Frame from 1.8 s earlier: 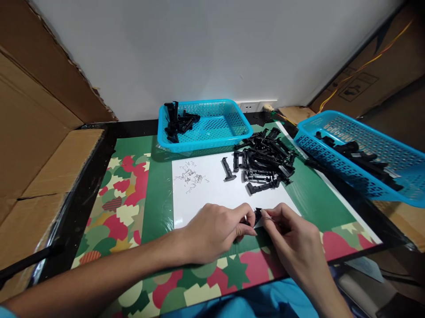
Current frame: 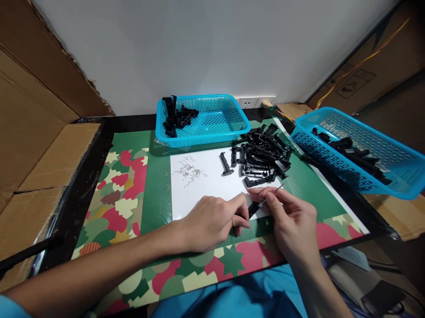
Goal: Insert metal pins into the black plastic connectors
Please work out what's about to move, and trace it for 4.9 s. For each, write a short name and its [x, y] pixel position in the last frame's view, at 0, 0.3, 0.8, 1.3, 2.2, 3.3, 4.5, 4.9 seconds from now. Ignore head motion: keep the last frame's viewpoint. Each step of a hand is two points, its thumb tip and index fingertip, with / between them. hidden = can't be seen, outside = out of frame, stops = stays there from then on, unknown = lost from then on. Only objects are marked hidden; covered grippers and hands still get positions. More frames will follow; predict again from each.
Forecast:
black plastic connector: hidden hidden hidden hidden [219, 105] [244, 198] [228, 178] [224, 179]
thin metal rod tool: [271, 195] [274, 178] [277, 156] [208, 112] hidden [217, 167] [272, 189] [262, 189]
left hand: [238, 218]/[244, 220] [248, 217]/[248, 218] [245, 219]/[256, 202] [242, 221]/[248, 222] [238, 200]/[244, 202] [241, 208]/[240, 216] [240, 182]/[231, 193] [235, 181]/[232, 191]
right hand: [264, 191]/[256, 196] [275, 204]/[261, 196] [284, 161]/[281, 158] [210, 114]/[206, 111] [231, 103]/[231, 108] [210, 169]/[208, 172] [246, 187]/[237, 192] [240, 184]/[237, 189]

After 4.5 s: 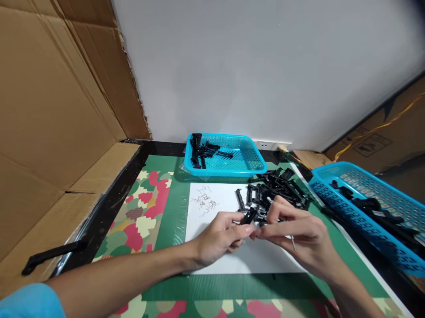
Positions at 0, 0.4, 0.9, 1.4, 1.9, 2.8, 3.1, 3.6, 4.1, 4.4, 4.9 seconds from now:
black plastic connector: [247, 219] [243, 218] [245, 222] [250, 254] [254, 257] [254, 254] [256, 256] [256, 256] [256, 254] [257, 256] [256, 258]
thin metal rod tool: [292, 241] [281, 238] [286, 247] [284, 260] [277, 261] [268, 255] [266, 255] [265, 261] [263, 259] [263, 264] [263, 270]
left hand: [260, 226]/[248, 235] [255, 224]/[249, 233] [253, 225]/[253, 241] [264, 250]/[236, 273] [262, 254]/[236, 266] [258, 247]/[234, 268] [254, 245]/[231, 266] stops
right hand: [265, 232]/[255, 236] [258, 228]/[255, 232] [260, 227]/[259, 233] [266, 243]/[268, 251] [269, 259]/[272, 272] [266, 257]/[267, 266] [266, 258]/[265, 264] [267, 261]/[264, 268] [268, 260]/[265, 265] [268, 263]/[265, 265] [268, 267]/[262, 268]

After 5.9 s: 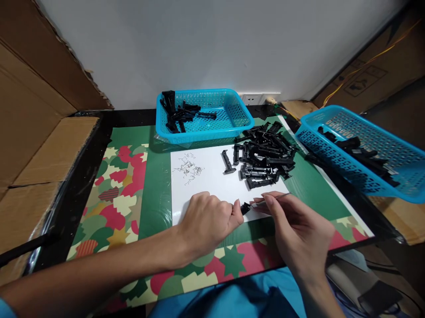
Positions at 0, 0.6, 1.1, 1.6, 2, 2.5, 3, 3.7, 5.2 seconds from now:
black plastic connector: [244, 208] [243, 210] [245, 208] [270, 157] hidden hidden hidden hidden hidden
black plastic connector: [207, 116] [207, 116] [207, 116] [207, 116] [207, 116] [208, 110] [231, 173] [248, 213] [229, 201]
thin metal rod tool: [260, 202] [271, 202] [277, 179] [282, 160] [230, 113] hidden hidden [208, 162] hidden
left hand: [237, 202]/[222, 221] [237, 201]/[220, 219] [239, 194]/[222, 224] [246, 201]/[246, 207] [242, 211]/[233, 222] [233, 187]/[239, 192] [229, 175]/[234, 191] [255, 235]/[243, 231] [236, 208]/[228, 217]
right hand: [267, 199]/[263, 204] [264, 202]/[262, 204] [261, 209]/[253, 196] [275, 162]/[276, 161] [225, 119]/[225, 117] [212, 111]/[219, 118] [241, 190]/[231, 171] [207, 167]/[206, 171] [199, 147]/[205, 148]

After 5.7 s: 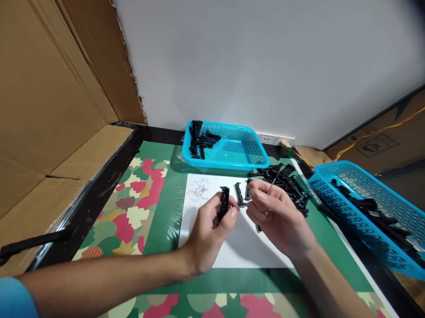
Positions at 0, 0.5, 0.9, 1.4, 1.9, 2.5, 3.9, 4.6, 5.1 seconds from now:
black plastic connector: [223, 205] [230, 210] [235, 215] [256, 237] [256, 249] stops
thin metal rod tool: [256, 224] [263, 208] [278, 221] [328, 242] [284, 239] hidden hidden hidden hidden
left hand: [238, 208]/[234, 212] [244, 209]/[240, 219] [249, 217]/[245, 221] [268, 250]/[245, 255] [268, 265]/[243, 261] [271, 277]/[242, 259] [268, 269]/[242, 261] stops
right hand: [256, 192]/[256, 199] [249, 208]/[247, 216] [255, 219]/[253, 226] [295, 236]/[293, 237] [267, 238]/[267, 250] [264, 239]/[268, 250] [266, 238]/[267, 249] [270, 243]/[264, 251] [268, 240]/[264, 246]

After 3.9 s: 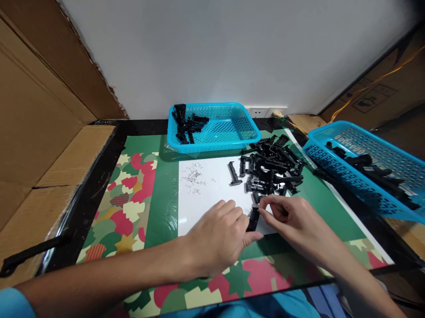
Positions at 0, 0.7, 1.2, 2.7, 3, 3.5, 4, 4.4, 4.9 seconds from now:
thin metal rod tool: hidden hidden hidden [296, 199] [277, 198] [276, 199] [276, 201] [305, 183] [192, 147]
left hand: [264, 237]/[240, 233] [261, 236]/[240, 234] [261, 235]/[241, 233] [261, 235]/[240, 235] [261, 235]/[241, 233] [259, 234]/[239, 233] [257, 234]/[239, 235] [255, 236]/[241, 235] [261, 246]/[241, 229]
right hand: [262, 209]/[264, 219] [265, 213]/[262, 221] [263, 211]/[261, 217] [278, 199]/[279, 198] [263, 195]/[265, 201] [262, 196]/[264, 202] [259, 200]/[262, 203] [289, 182]/[283, 179] [185, 148]/[188, 152]

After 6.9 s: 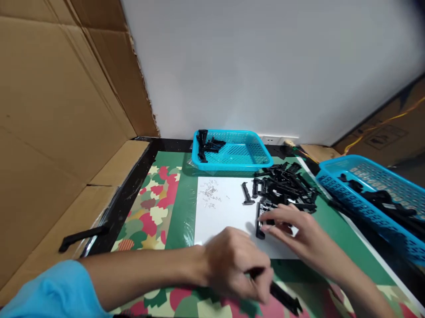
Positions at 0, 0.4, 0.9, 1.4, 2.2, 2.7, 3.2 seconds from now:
black plastic connector: [282, 296] hidden hidden hidden hidden [273, 255] [267, 248]
thin metal rod tool: [282, 224] [230, 218] [187, 216] [189, 213] [194, 209] [306, 216] [291, 238]
left hand: [271, 280]/[251, 280] outside/[263, 312] outside/[268, 315] [268, 313]/[271, 313] outside/[273, 317] [278, 268]/[270, 248] [261, 249]/[261, 245]
right hand: [263, 224]/[259, 223] [228, 217]/[222, 224] [190, 219]/[186, 226] [188, 221]/[186, 220] [193, 216]/[190, 219] [291, 225]/[293, 229] [273, 238]/[276, 247]

